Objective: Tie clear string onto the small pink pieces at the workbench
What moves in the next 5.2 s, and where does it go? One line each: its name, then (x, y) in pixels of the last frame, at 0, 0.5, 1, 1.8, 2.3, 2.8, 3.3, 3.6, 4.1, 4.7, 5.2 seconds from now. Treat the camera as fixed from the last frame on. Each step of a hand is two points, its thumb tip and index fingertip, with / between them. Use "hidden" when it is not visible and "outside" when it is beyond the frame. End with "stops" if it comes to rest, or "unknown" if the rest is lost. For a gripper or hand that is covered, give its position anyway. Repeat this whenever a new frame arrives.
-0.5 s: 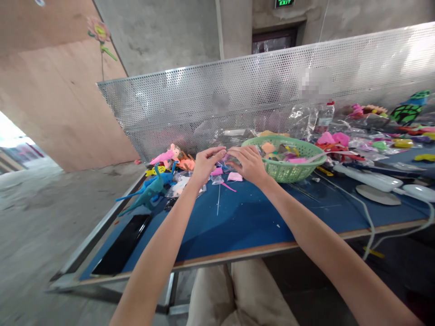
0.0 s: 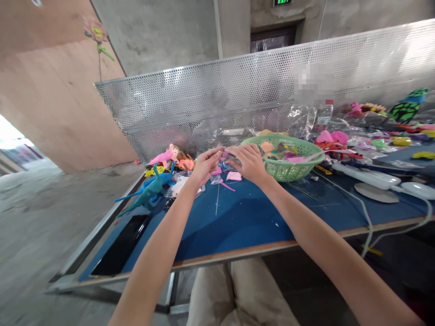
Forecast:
thin clear string: (218, 190) (225, 158) (228, 155) (240, 139) (227, 154) (227, 155) (227, 157) (227, 157) (227, 200) (223, 216) (230, 219)
left hand: (223, 153)/(225, 149) (222, 153)/(225, 151) (222, 154)/(226, 151) (228, 158)/(229, 154) (226, 160)/(229, 159) (226, 161)/(227, 158) (226, 163)/(228, 160) (225, 160)/(226, 158) (228, 163)/(228, 165) (219, 183)/(222, 184) (222, 187)/(230, 179)
right hand: (226, 162)/(223, 152) (227, 160)/(226, 161) (228, 158)/(230, 160) (233, 154)/(232, 155) (232, 155)/(229, 158) (230, 158)/(227, 159) (230, 158)/(226, 160) (229, 158)/(226, 160) (231, 165)/(228, 167) (226, 179)/(224, 181) (227, 181)/(229, 183)

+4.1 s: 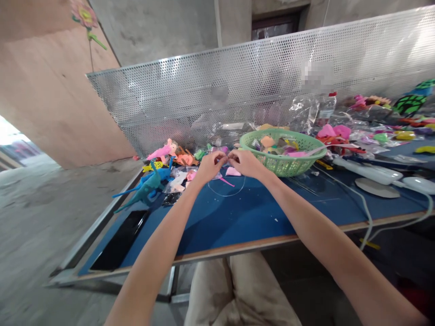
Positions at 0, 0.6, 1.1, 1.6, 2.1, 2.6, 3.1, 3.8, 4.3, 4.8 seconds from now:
thin clear string: (226, 196) (222, 211) (229, 214) (226, 214) (225, 214) (223, 215) (221, 206) (222, 205) stops
left hand: (227, 158)/(227, 160) (218, 178)/(221, 179) (221, 182)/(229, 174) (222, 181)/(226, 173) (223, 180)/(225, 172) (220, 178)/(221, 170) (217, 172)/(217, 165) (220, 173)/(221, 162) (219, 172)/(219, 171) (221, 171)/(218, 169)
right hand: (230, 160)/(228, 162) (225, 174)/(223, 176) (226, 176)/(228, 179) (224, 177)/(223, 179) (221, 176)/(224, 179) (220, 178)/(221, 179) (218, 168)/(219, 164) (220, 169)/(220, 170) stops

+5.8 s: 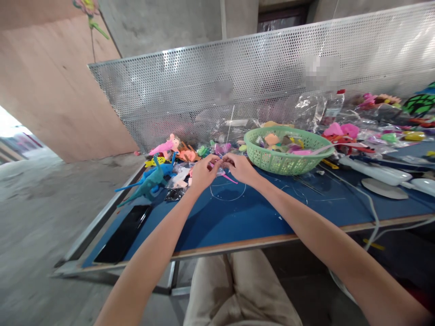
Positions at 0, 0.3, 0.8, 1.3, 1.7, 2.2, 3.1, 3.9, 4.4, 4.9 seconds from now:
left hand: (222, 162)/(221, 162) (221, 161)/(221, 161) (223, 160)/(222, 162) (222, 161)/(222, 161) (221, 161)/(223, 161) (220, 157)/(219, 159) (221, 158)/(220, 159) (223, 162)/(224, 158) (222, 164)/(228, 152) (223, 164)/(226, 153)

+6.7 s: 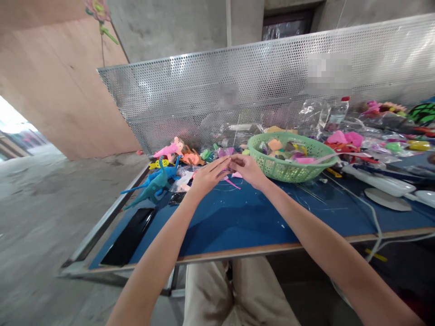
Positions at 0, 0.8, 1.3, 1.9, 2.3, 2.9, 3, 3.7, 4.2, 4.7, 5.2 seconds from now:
thin clear string: (228, 188) (229, 163) (229, 191) (228, 167) (229, 165) (231, 165) (231, 165) (232, 161) (238, 154) (236, 156) (230, 162)
left hand: (227, 173)/(233, 160) (227, 172)/(229, 160) (226, 168)/(227, 167) (227, 171)/(227, 171) (230, 168)/(226, 171) (229, 169)/(230, 170) (229, 169)/(229, 170) (227, 168)/(227, 167) stops
right hand: (227, 164)/(226, 163) (229, 161)/(232, 162) (231, 161)/(232, 159) (230, 163)/(232, 159) (230, 164)/(228, 158) (231, 163)/(225, 156) (230, 164)/(224, 157) (231, 159)/(227, 161) (235, 157)/(232, 159) stops

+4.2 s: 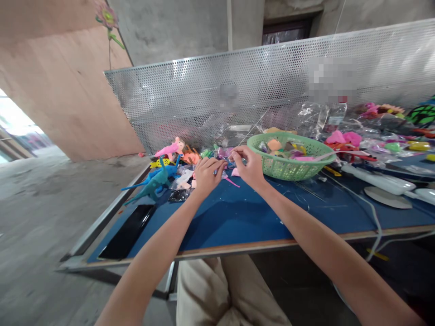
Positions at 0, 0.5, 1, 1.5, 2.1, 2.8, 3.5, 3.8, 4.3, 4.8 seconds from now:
thin clear string: (237, 150) (234, 152) (229, 158) (228, 159) (227, 158) (226, 160) (230, 156) stops
left hand: (226, 165)/(226, 164) (225, 165)/(225, 163) (224, 163)/(225, 162) (224, 162)/(225, 163) (224, 161)/(225, 163) (226, 163)/(226, 164) (229, 169)/(230, 156) (228, 170)/(230, 158) (229, 171)/(229, 160) (227, 169)/(229, 164)
right hand: (234, 152)/(231, 155) (235, 151)/(231, 155) (233, 153)/(229, 155) (234, 154)/(230, 156) (232, 155)/(228, 157) (228, 160)/(228, 160) stops

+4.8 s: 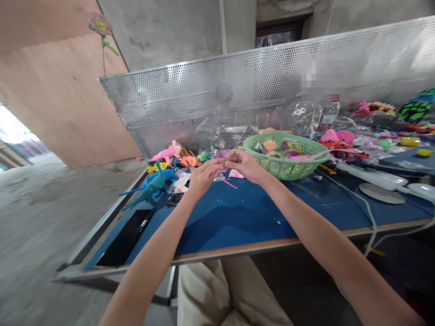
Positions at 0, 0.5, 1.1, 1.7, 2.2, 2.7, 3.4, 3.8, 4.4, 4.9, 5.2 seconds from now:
thin clear string: (225, 161) (224, 161) (221, 160) (221, 159) (214, 165) (219, 191) (224, 201) (224, 196) stops
left hand: (223, 171)/(225, 166) (222, 169)/(223, 165) (216, 159)/(217, 163) (218, 160)/(217, 160) (206, 154)/(205, 156) (217, 162)/(215, 164) (221, 174)/(222, 165) (217, 166)/(217, 160) (217, 164)/(217, 159) (214, 162)/(218, 159) (214, 161)/(219, 160)
right hand: (224, 164)/(228, 160) (226, 159)/(227, 161) (225, 159)/(226, 163) (224, 159)/(224, 161) (220, 167)/(227, 178) (223, 163)/(218, 162) (218, 167)/(216, 164) (220, 164)/(217, 163) (221, 162)/(224, 168) (220, 162)/(223, 165) (219, 165)/(221, 169)

